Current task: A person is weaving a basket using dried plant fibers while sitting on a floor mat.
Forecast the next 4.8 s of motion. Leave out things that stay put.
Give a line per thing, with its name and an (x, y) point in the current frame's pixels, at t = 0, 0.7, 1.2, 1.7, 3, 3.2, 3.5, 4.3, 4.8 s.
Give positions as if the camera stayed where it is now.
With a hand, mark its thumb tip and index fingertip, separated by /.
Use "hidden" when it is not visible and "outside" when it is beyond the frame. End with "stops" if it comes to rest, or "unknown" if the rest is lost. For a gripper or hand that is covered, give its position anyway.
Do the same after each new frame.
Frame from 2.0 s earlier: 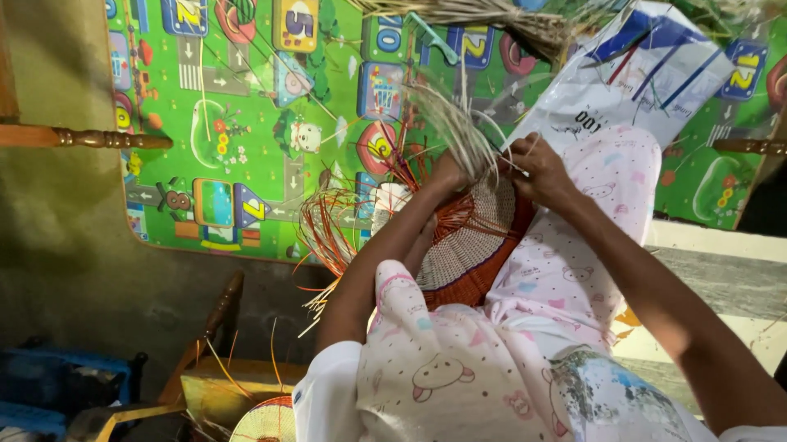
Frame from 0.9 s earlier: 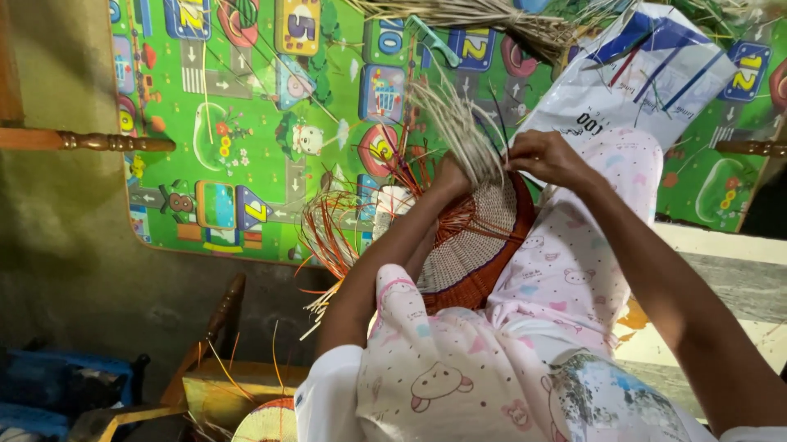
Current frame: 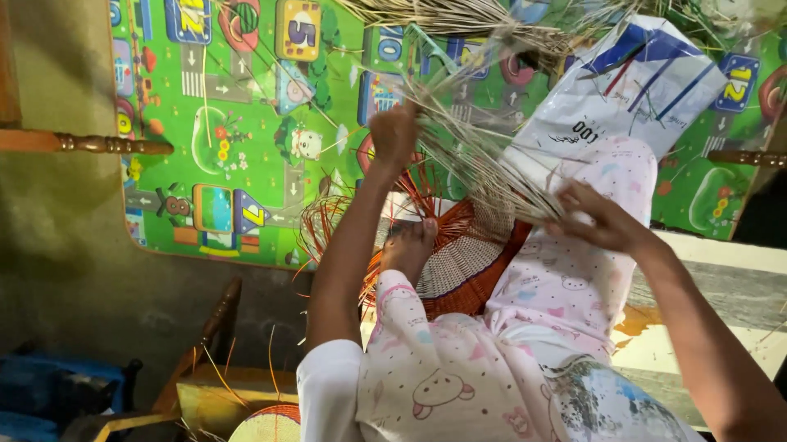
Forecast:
bunch of pale weaving fibers: (486, 166) (520, 220) (515, 216) (511, 217) (514, 212) stops
left hand: (423, 105)/(416, 105) (513, 167)/(507, 169) (486, 163)/(494, 141) (491, 175)/(493, 170) (493, 161)/(484, 151) (505, 159)/(484, 157) (485, 161)/(478, 151) (443, 210)/(448, 225) (412, 220)/(422, 228)
right hand: (553, 228)/(546, 212) (637, 292)/(613, 289) (506, 159)/(506, 158) (494, 156)/(493, 165) (498, 149)/(498, 154) (511, 98)/(505, 102) (493, 154)/(494, 164) (504, 162)/(508, 162) (460, 225)/(445, 217)

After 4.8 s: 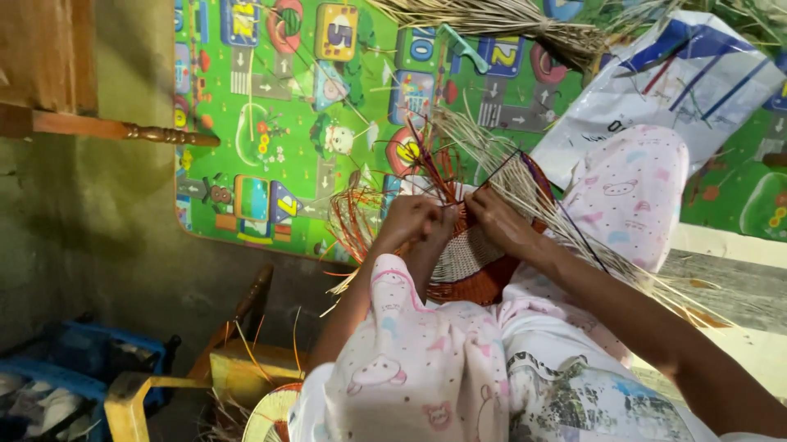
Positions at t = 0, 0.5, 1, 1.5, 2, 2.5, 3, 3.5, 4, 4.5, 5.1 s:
bunch of pale weaving fibers: (536, 204) (536, 204) (522, 194) (514, 124) (483, 122) (465, 131) (468, 131) (478, 131) (476, 124) (477, 126) (472, 133)
left hand: (431, 206)/(441, 214) (394, 269)/(387, 281) (488, 183)/(486, 186) (490, 190)/(489, 179) (487, 182)/(486, 178) (499, 181)/(472, 186) (496, 184)/(478, 184) (491, 175)/(482, 174) (495, 172)/(487, 172) (496, 177)/(481, 177) (496, 171)/(491, 171)
right hand: (479, 214)/(464, 206) (472, 210)/(468, 212) (529, 177)/(518, 155) (481, 190)/(493, 187) (488, 172)/(500, 169) (491, 168)/(496, 166) (508, 181)/(506, 168) (498, 156)/(502, 151) (488, 162)/(493, 149) (479, 166)/(502, 168) (498, 167)/(501, 165)

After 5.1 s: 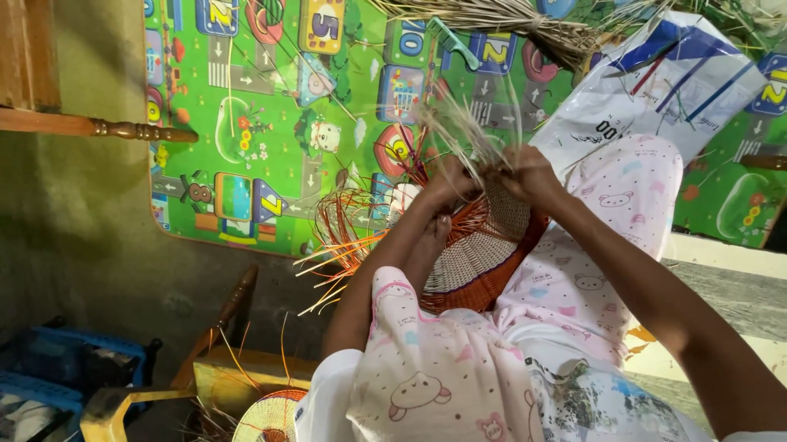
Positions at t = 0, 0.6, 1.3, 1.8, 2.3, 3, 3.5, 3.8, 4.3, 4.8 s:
left hand: (491, 178)/(486, 177) (479, 184)/(476, 180) (489, 174)/(481, 177) (497, 174)/(482, 186) (498, 173)/(489, 178) (497, 176)/(492, 164) (497, 166)/(493, 166) (499, 179)/(495, 172) (493, 176)/(487, 171) (495, 166)/(488, 161)
right hand: (494, 176)/(497, 174) (490, 187)/(496, 186) (503, 170)/(507, 158) (496, 173)/(506, 157) (491, 174)/(496, 170) (509, 178)/(514, 178) (519, 164)/(520, 164) (498, 178)/(513, 174) (492, 161)/(514, 179) (489, 158)/(499, 159)

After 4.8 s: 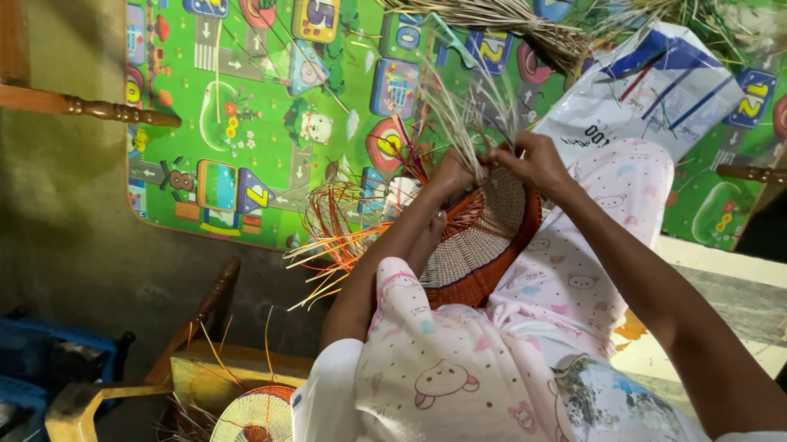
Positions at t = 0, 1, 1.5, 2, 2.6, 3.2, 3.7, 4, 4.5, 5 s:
bunch of pale weaving fibers: (467, 129) (472, 134) (472, 133) (475, 134) (480, 131) (480, 137) (485, 134) stops
left hand: (495, 163)/(487, 159) (495, 161)/(487, 159) (496, 161)/(487, 160) (497, 159)/(488, 159) (496, 162)/(486, 163) (496, 162)/(485, 165) (505, 169)/(500, 169) (505, 169)/(498, 166) (502, 174)/(491, 183) (502, 175)/(494, 173)
right hand: (490, 155)/(499, 157) (505, 155)/(512, 156) (516, 165)/(522, 163) (501, 178)/(512, 177) (519, 175)/(521, 174) (518, 167)/(521, 166) (512, 168)/(510, 165) (507, 150)/(507, 147) (508, 149)/(515, 153) (524, 142)/(521, 154)

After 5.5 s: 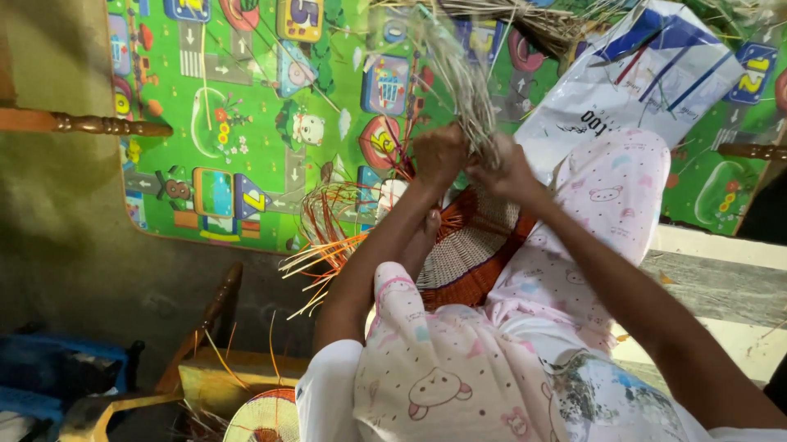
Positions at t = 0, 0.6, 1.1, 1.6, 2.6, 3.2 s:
bunch of pale weaving fibers: (467, 98) (487, 176) (512, 205) (508, 209) (514, 214) (506, 209)
left hand: (463, 140)/(458, 148) (344, 57)/(286, 37) (488, 153)/(484, 152) (486, 162)/(492, 156) (490, 163)/(493, 159) (492, 151)/(471, 155)
right hand: (463, 176)/(470, 165) (704, 389)/(657, 371) (538, 152)/(533, 117) (617, 73)/(609, 78) (488, 141)/(485, 148) (496, 129)/(506, 146)

